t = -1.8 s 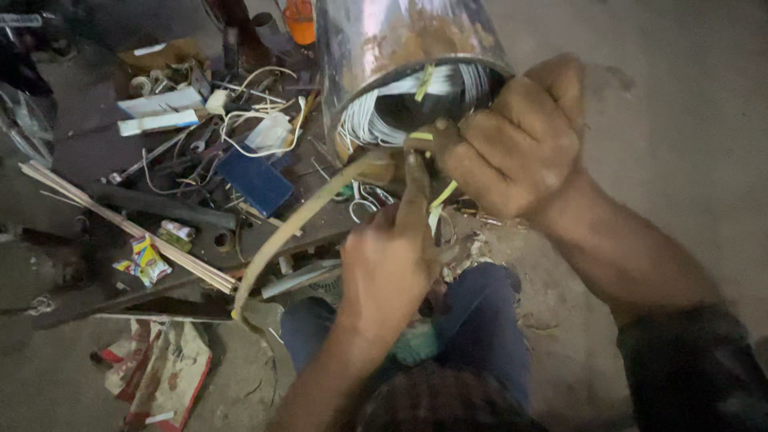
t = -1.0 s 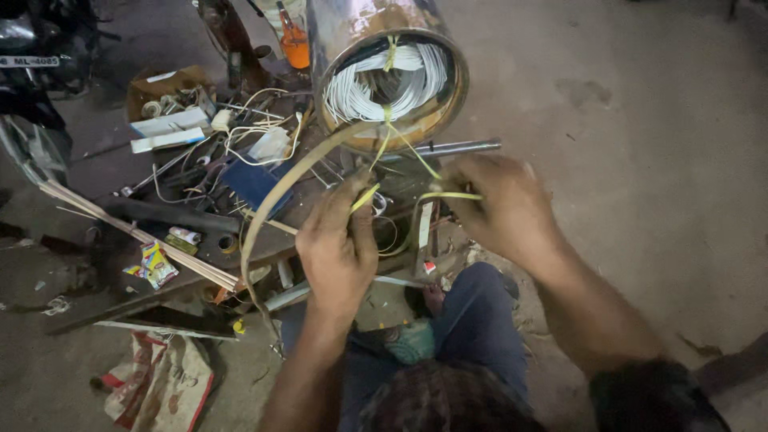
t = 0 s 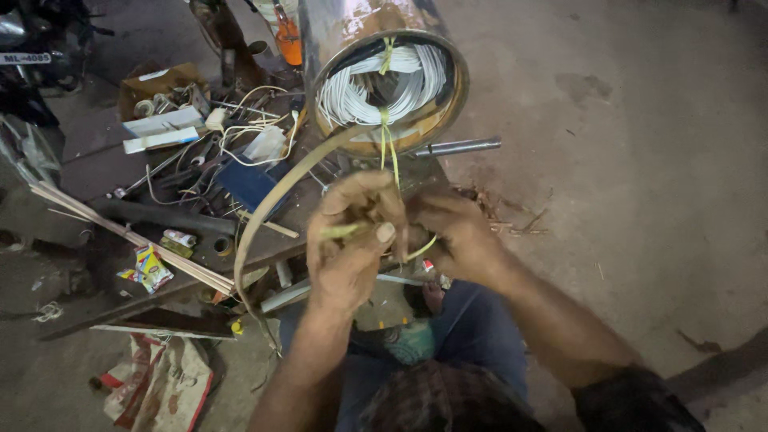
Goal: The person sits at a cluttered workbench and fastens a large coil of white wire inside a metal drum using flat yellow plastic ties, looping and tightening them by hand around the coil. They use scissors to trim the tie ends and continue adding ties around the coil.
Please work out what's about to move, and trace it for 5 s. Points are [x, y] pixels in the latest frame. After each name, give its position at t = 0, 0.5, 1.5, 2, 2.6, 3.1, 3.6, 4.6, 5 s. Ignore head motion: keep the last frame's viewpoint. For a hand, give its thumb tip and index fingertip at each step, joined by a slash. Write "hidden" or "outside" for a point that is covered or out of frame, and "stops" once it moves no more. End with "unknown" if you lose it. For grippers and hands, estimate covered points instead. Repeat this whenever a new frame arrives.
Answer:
metal drum with white wire coil: [382, 66] [382, 66] [382, 66] [384, 66] [383, 66] [384, 63] [369, 80] [368, 87] [383, 81]
flat yellow plastic tie: [394, 174] [389, 179] [384, 170] [376, 162] [363, 162] [368, 158] [366, 161] [387, 158] [387, 158]
flat tan cable: [269, 202] [269, 202] [269, 202] [239, 217] [233, 213] [226, 208] [224, 243] [282, 234] [293, 215]
left hand: [392, 227]/[389, 173] [387, 192]/[382, 174] [277, 187]/[268, 169] [216, 233]/[293, 179] [283, 153]/[321, 144] [269, 146]/[295, 159] [324, 144]/[265, 80] [354, 168]/[298, 109] [365, 244]/[351, 220]
right hand: [418, 242]/[407, 224] [417, 183]/[408, 205] [519, 177]/[526, 165] [449, 94]/[471, 27] [462, 100]/[464, 20] [445, 97]/[467, 19] [389, 77]/[404, 25] [411, 74]/[437, 35] [444, 171]/[467, 143]

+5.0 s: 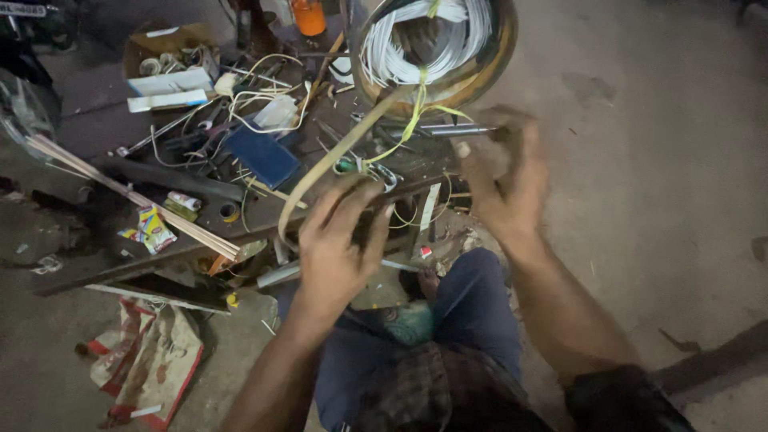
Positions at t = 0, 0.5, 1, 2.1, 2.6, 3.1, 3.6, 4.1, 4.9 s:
metal drum with white wire coil: [430, 38] [430, 38] [430, 38] [430, 38] [430, 38] [430, 38] [430, 38] [463, 28] [361, 42]
flat yellow plastic tie: [410, 126] [423, 123] [422, 112] [521, 63] [502, 72] [457, 132] [435, 125] [457, 101] [457, 101]
large steel scissors: [370, 168] [370, 168] [370, 168] [370, 168] [370, 168] [370, 168] [370, 168] [415, 193] [460, 217]
left hand: [382, 212]/[372, 186] [384, 158]/[382, 156] [409, 192]/[410, 188] [492, 164]/[502, 147] [462, 167]/[459, 159] [425, 181]/[424, 170] [404, 171]/[393, 182] [442, 102]/[365, 45] [343, 138]/[358, 138]
right hand: [465, 145]/[493, 118] [496, 106]/[513, 110] [517, 129]/[535, 133] [541, 73]/[540, 68] [497, 81]/[515, 72] [413, 273]/[423, 271] [400, 186]/[403, 182] [346, 171]/[347, 151] [482, 265]/[482, 266]

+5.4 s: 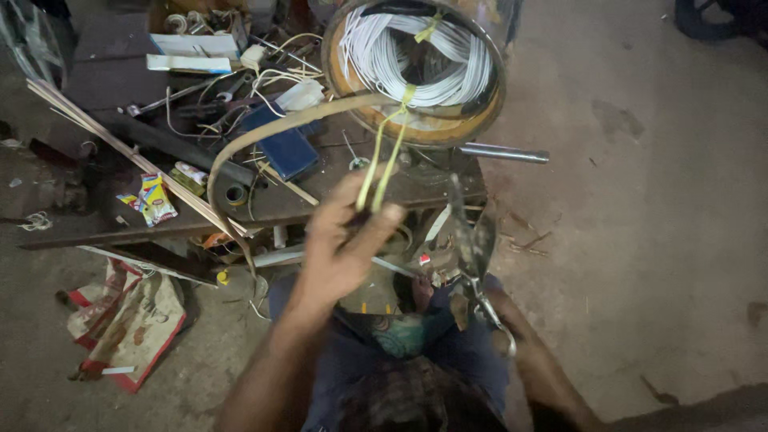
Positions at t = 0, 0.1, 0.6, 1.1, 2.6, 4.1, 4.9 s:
metal drum with white wire coil: [418, 58] [418, 58] [418, 58] [418, 58] [418, 58] [473, 60] [475, 51]
flat yellow plastic tie: [384, 162] [366, 153] [386, 154] [364, 162] [200, 154] [436, 204] [394, 209]
large steel scissors: [472, 276] [461, 279] [423, 215] [413, 206] [420, 196] hidden [384, 181]
left hand: [397, 209]/[391, 166] [359, 193]/[366, 170] [363, 215]/[366, 202] [337, 209]/[341, 198] [229, 141]/[183, 101] [425, 117]/[402, 74] [396, 107]/outside
right hand: [500, 341]/[454, 303] [496, 341]/[445, 304] [481, 278]/[417, 267] [480, 263]/[421, 275] [421, 216]/[429, 213] [535, 89]/[593, 30] [462, 133]/[472, 64]

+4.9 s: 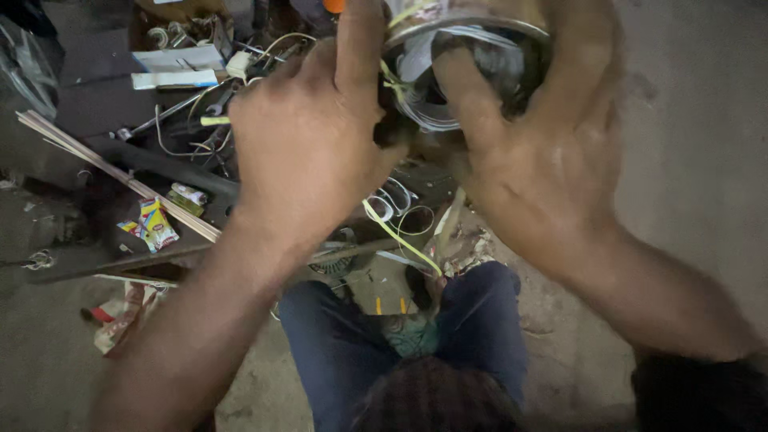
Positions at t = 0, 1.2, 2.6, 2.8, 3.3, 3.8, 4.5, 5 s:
metal drum with white wire coil: [462, 60] [461, 88] stops
flat yellow plastic tie: [390, 234] [339, 250] [558, 288] [556, 307] [512, 288] [520, 283] [472, 323] [459, 328]
green-handled screwdriver: [355, 170] [355, 170] [344, 170] [277, 175] [365, 172] [436, 67] [428, 205] [432, 209]
left hand: [384, 119]/outside [282, 224]/[309, 225] [341, 163]/[351, 143] [284, 178]/[259, 162] [359, 193]/[363, 140] [418, 110]/[423, 49] [428, 202]/[419, 188] [437, 247]/[436, 203]
right hand: [458, 139]/[461, 71] [394, 289]/[367, 259] [537, 321]/[524, 328] [541, 343]/[527, 340] [513, 327]/[497, 319] [517, 319]/[504, 313] [492, 361]/[476, 351] [487, 356]/[475, 357]

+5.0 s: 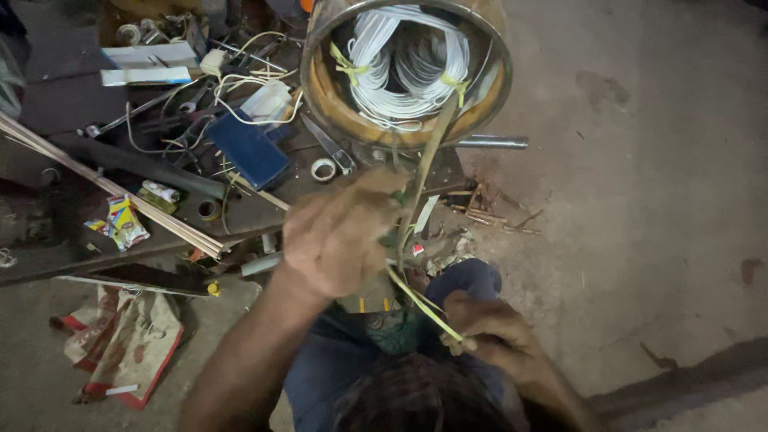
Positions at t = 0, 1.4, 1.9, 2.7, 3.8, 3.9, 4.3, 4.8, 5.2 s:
flat yellow plastic tie: [434, 318] [450, 281] [433, 277] [483, 230] [360, 234] [313, 207] [253, 269] [45, 174] [311, 187]
green-handled screwdriver: [396, 192] [360, 184] [356, 189] [382, 205] [370, 213] stops
left hand: [402, 230]/[401, 188] [351, 184]/[340, 189] [380, 190]/[365, 178] [390, 193]/[388, 173] [480, 255]/[476, 245] [474, 264]/[474, 252] [477, 281]/[477, 272] [487, 296]/[480, 290] [441, 342]/[424, 325]
right hand: [462, 345]/[451, 346] [476, 317]/[472, 320] [476, 310]/[471, 304] [557, 247]/[559, 221] [446, 242]/[450, 214] [392, 242]/[387, 209] [30, 309]/[38, 298] [95, 171]/[111, 177] [417, 201]/[406, 192]

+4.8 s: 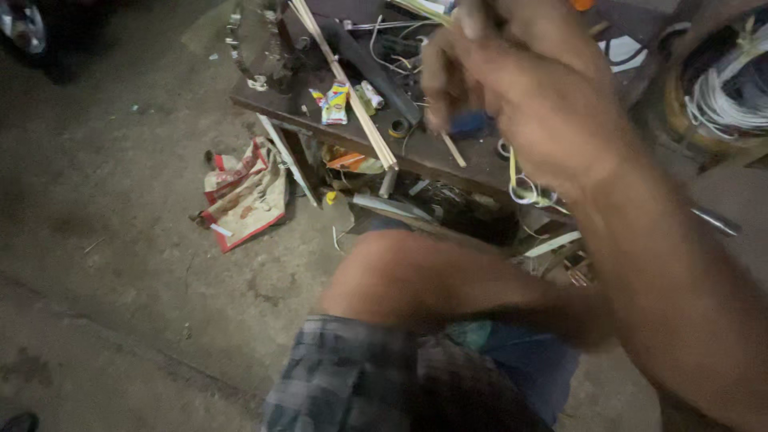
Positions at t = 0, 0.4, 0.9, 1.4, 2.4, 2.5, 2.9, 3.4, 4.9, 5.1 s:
flat yellow plastic tie: [438, 17] [604, 134] outside [727, 207] [751, 186] [749, 185] [760, 173] [743, 136] [673, 166] [672, 168]
green-handled screwdriver: [643, 184] [643, 184] [643, 184] [646, 179] [640, 177] [642, 176] [641, 177] [636, 172] [517, 138] hidden
left hand: [579, 349]/[573, 340] [543, 350]/[533, 327] [563, 226]/[567, 193] [594, 233]/[620, 172] [591, 224]/[614, 164] [590, 223]/[614, 164] [590, 218]/[615, 163] [635, 197]/[653, 161] [507, 151]/[526, 123] [575, 160]/[593, 136]
right hand: [478, 30]/[462, 44] [719, 193]/[697, 183] outside [742, 244]/[762, 268] [764, 227]/outside outside outside [759, 161]/outside [656, 207]/[675, 181] [651, 218]/[665, 194]

